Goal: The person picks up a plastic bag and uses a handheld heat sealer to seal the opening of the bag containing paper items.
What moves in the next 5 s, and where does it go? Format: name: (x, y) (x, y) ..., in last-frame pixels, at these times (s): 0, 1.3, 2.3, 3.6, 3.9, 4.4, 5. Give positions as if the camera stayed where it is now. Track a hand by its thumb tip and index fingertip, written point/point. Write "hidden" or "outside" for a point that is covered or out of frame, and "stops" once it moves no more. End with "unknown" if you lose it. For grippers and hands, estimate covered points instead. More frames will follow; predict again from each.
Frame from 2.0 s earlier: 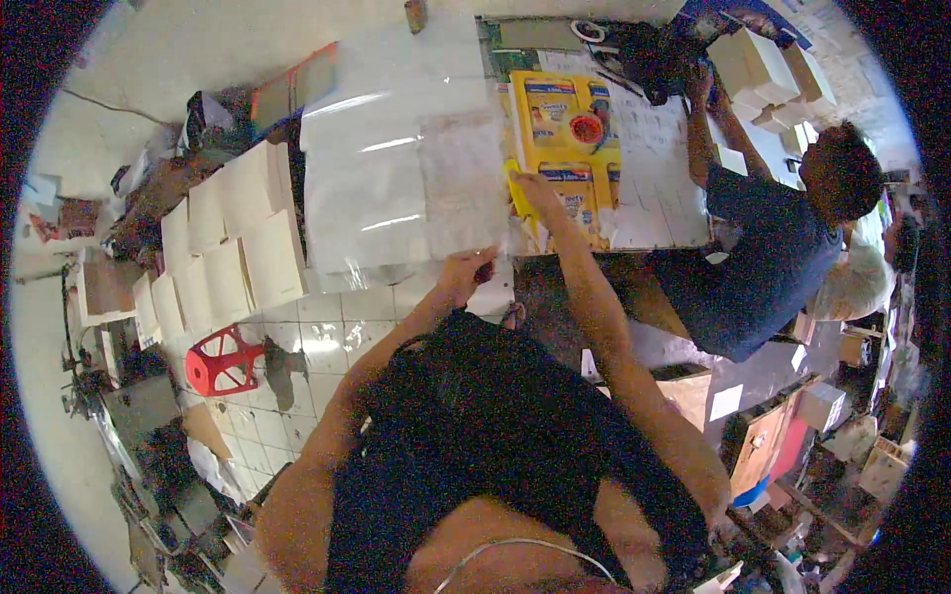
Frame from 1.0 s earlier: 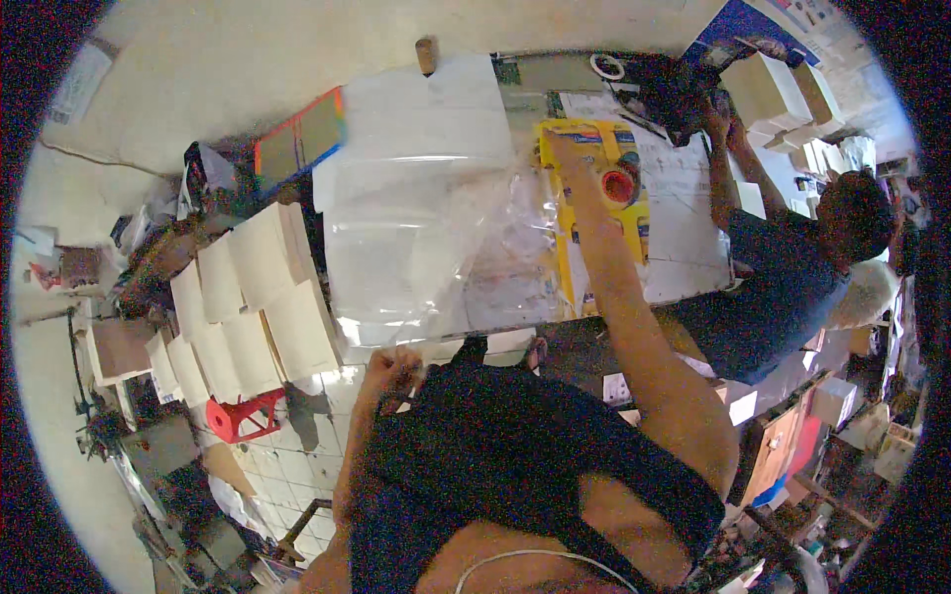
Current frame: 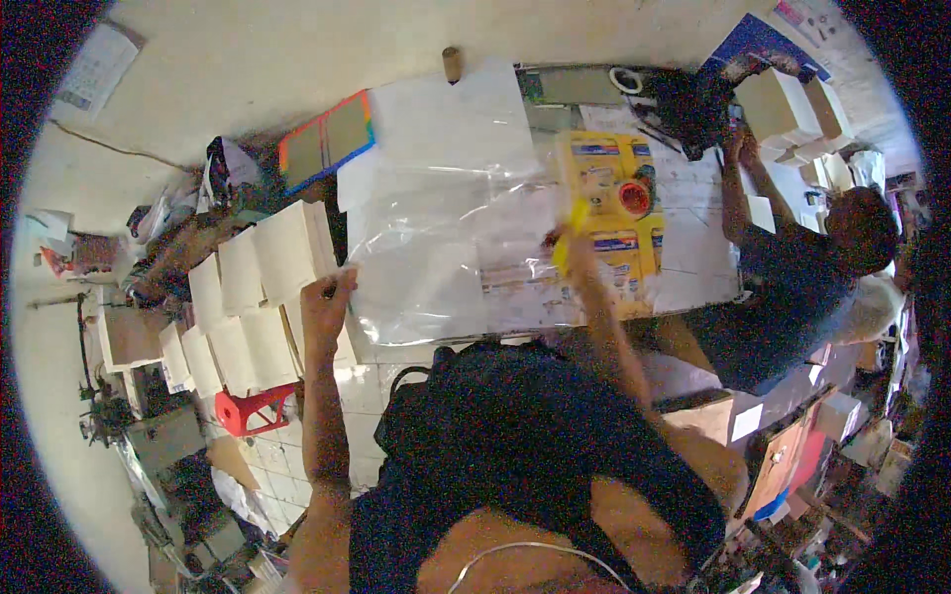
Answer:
yellow utility knife: (571, 230) (562, 252) (577, 326) (597, 365) (592, 363) (590, 359) (592, 342)
clear plastic sheet: (446, 255) hidden (235, 321) stops
clear plastic sheet: hidden (448, 257) (448, 257) (458, 267) (464, 283) (466, 282) (461, 274)
right hand: (562, 223)/(558, 229) (546, 237)/(554, 231) (562, 313)/(560, 319) (582, 367)/(582, 370) (571, 367)/(572, 366) (571, 362)/(570, 364) (574, 340)/(571, 342)

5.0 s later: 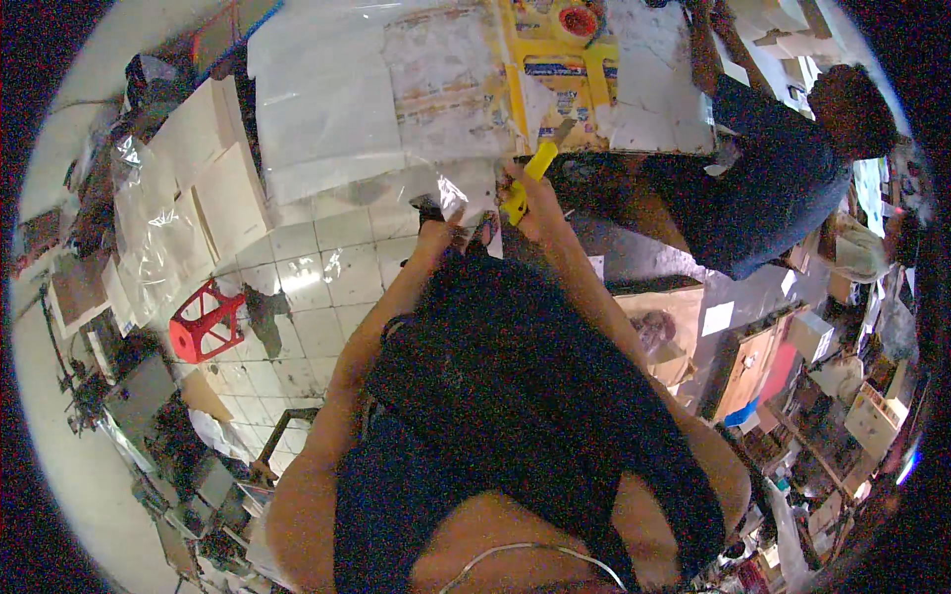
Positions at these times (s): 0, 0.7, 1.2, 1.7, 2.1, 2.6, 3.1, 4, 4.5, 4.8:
yellow utility knife: (535, 168) (529, 236) (536, 199) (540, 183) (537, 189) (528, 189) (487, 249) (508, 250) stops
left hand: (466, 210)/(462, 220) (482, 189)/(487, 195) (490, 196)/(493, 198) (495, 190)/(496, 193) (482, 184)/(482, 184) (476, 187)/(476, 185) (477, 189)/(475, 192) (494, 187)/(502, 203) (506, 218)/(504, 216) (503, 210)/(500, 221)
right hand: (511, 165)/(509, 169) (519, 237)/(512, 241) (506, 198)/(507, 202) (513, 184)/(512, 195) (505, 181)/(507, 190) (505, 182)/(500, 193) (479, 249)/(489, 250) (502, 240)/(498, 245) (508, 240)/(502, 249) (511, 243)/(507, 253)

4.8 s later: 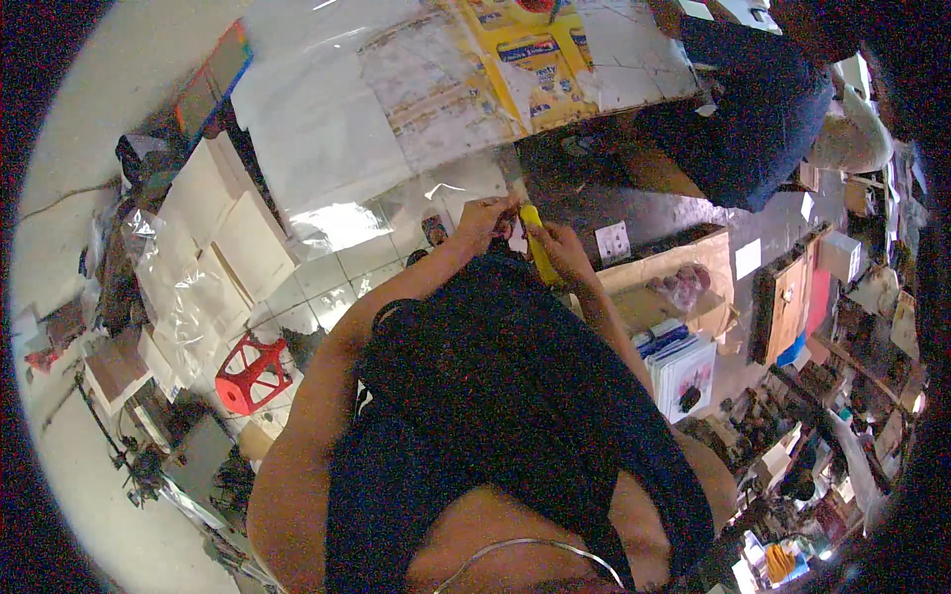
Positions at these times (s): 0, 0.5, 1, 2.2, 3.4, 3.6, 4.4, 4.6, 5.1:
yellow utility knife: (535, 235) (519, 195) (517, 169) (518, 168) (534, 133) (530, 136) (524, 117) (511, 104) (511, 112)
clear plastic sheet: (377, 134) (378, 130) (378, 124) (381, 124) (388, 124) (394, 124) (391, 118) (383, 119) (376, 122)
left hand: (516, 194)/(516, 205) (487, 193)/(490, 202) (495, 194)/(499, 204) (493, 193)/(497, 205) (488, 200)/(492, 213) (493, 199)/(496, 209) (487, 201)/(489, 217) (478, 195)/(486, 213) (482, 91)/(453, 99)
right hand: (531, 224)/(530, 234) (519, 184)/(509, 197) (514, 152)/(510, 170) (510, 150)/(509, 167) (510, 128)/(513, 137) (507, 134)/(511, 140) (498, 120)/(506, 128) (484, 112)/(491, 116) (481, 112)/(486, 115)

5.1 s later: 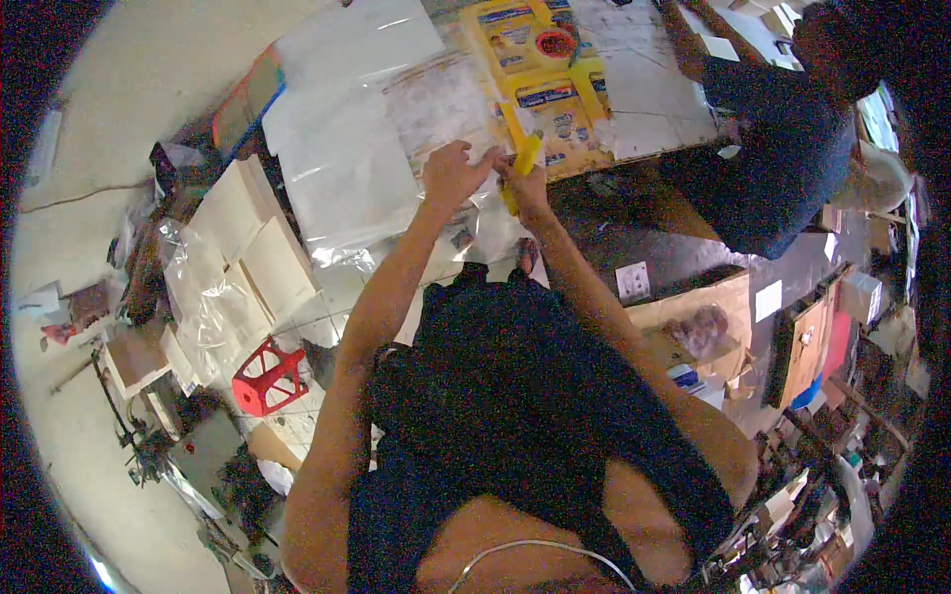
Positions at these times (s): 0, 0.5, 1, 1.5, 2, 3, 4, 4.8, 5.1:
yellow utility knife: (525, 160) (524, 169) (529, 168) (541, 172) (556, 183) (540, 193) (546, 217) stops
clear plastic sheet: (394, 166) (402, 162) (405, 149) (403, 140) (400, 124) (393, 143) (395, 171) (389, 181) (389, 178)
left hand: (494, 142)/(468, 146) (473, 142)/(470, 149) (374, 122)/(376, 132) (308, 122)/(310, 131) (292, 118)/(273, 128) (476, 234)/(487, 251) (494, 232)/(494, 228) (486, 225)/(491, 228) (497, 231)/(504, 232)
right hand: (495, 160)/(501, 162) (496, 171)/(501, 167) (503, 169)/(508, 166) (514, 170)/(519, 168) (532, 176)/(538, 173) (511, 200)/(516, 200) (522, 225)/(525, 222) (519, 226)/(523, 230) (523, 229)/(525, 231)

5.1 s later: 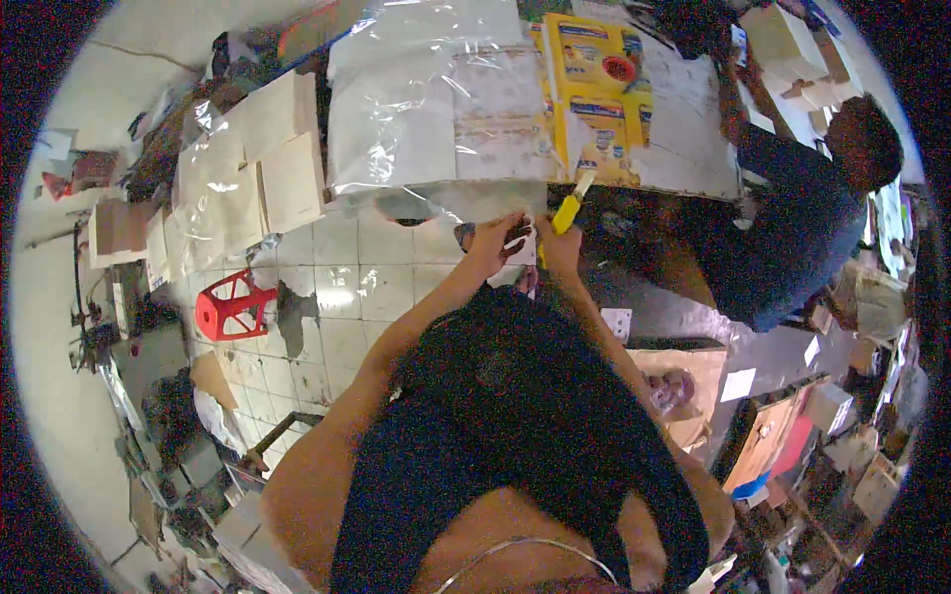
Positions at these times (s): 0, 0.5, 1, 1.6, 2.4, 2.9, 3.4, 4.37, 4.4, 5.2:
yellow utility knife: (565, 215) (549, 277) (531, 262) (538, 255) (537, 250) (544, 258) (546, 256) (542, 132) (550, 129) (561, 51)
clear plastic sheet: (434, 126) (442, 136) (439, 109) (457, 94) (477, 86) (448, 107) (449, 108) (437, 115) (445, 111) (434, 99)
left hand: (515, 208)/(520, 213) (522, 212)/(520, 213) (509, 212)/(511, 220) (514, 204)/(520, 209) (535, 204)/(540, 211) (539, 221)/(538, 220) (533, 215)/(531, 217) (487, 252)/(493, 238) (491, 249)/(493, 240) (425, 240)/(418, 259)
right hand: (539, 214)/(540, 218) (548, 267)/(545, 272) (528, 251)/(526, 254) (537, 245)/(535, 256) (537, 237)/(535, 252) (537, 251)/(537, 251) (545, 246)/(537, 252) (536, 117)/(533, 126) (539, 112)/(537, 120) (580, 38)/(577, 47)

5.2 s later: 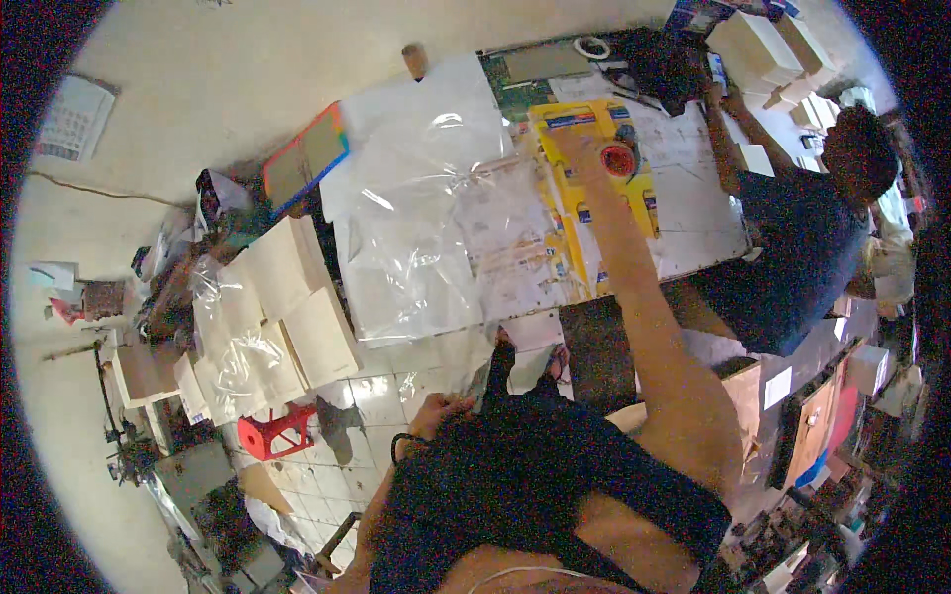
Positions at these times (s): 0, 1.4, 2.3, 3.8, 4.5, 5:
yellow utility knife: (551, 148) (544, 144) (552, 153) (582, 143) (597, 333) (611, 300)
clear plastic sheet: (443, 245) (476, 225) (468, 207) (421, 234) (407, 252) (456, 274)
left hand: (472, 399)/(468, 412) (504, 90)/(495, 83) (535, 111)/(512, 111) (434, 207)/(377, 192) (451, 171)/(445, 159) (571, 347)/(577, 328)
right hand: (567, 130)/(566, 139) (553, 143)/(556, 145) (551, 146)/(547, 157) (578, 153)/(576, 161) (582, 328)/(578, 333) (587, 296)/(584, 303)

